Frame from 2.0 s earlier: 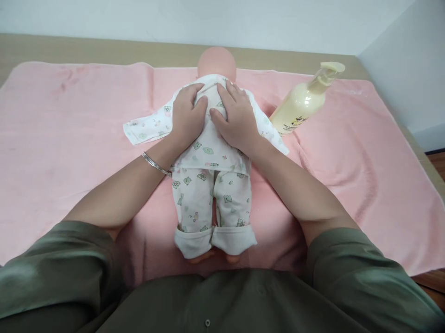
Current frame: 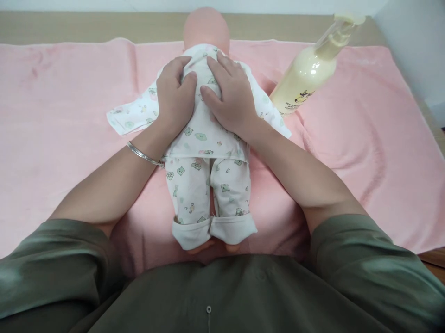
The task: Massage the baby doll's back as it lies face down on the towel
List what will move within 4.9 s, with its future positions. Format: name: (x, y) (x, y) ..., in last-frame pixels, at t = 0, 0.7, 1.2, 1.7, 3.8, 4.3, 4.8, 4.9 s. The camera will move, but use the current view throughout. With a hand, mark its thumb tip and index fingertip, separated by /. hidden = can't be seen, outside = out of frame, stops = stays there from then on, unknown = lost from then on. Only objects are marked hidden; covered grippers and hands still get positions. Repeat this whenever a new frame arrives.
left hand: (189, 80)/(198, 63) (184, 83)/(196, 63) (183, 82)/(198, 64) (179, 84)/(194, 67) unknown
right hand: (205, 88)/(203, 57) (203, 87)/(202, 57) (201, 85)/(205, 59) (205, 91)/(206, 57) (199, 96)/(189, 68) (204, 85)/(209, 63) (205, 81)/(209, 64) (205, 80)/(206, 54)

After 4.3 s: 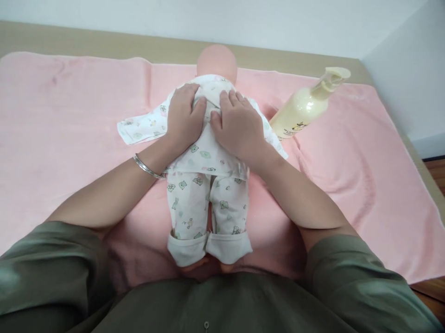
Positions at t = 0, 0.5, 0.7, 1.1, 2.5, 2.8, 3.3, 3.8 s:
left hand: (208, 98)/(206, 91) (202, 103)/(206, 93) (202, 106)/(209, 100) (201, 105)/(209, 92) (201, 107)/(205, 89) (205, 102)/(206, 88) stops

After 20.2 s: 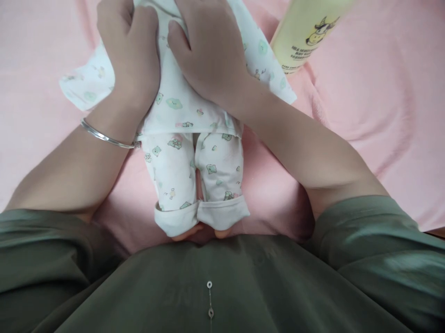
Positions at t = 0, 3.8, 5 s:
left hand: (139, 20)/(131, 25) (160, 21)/(156, 41) (167, 16)/outside
right hand: (181, 27)/outside (171, 44)/outside (178, 38)/(177, 22)

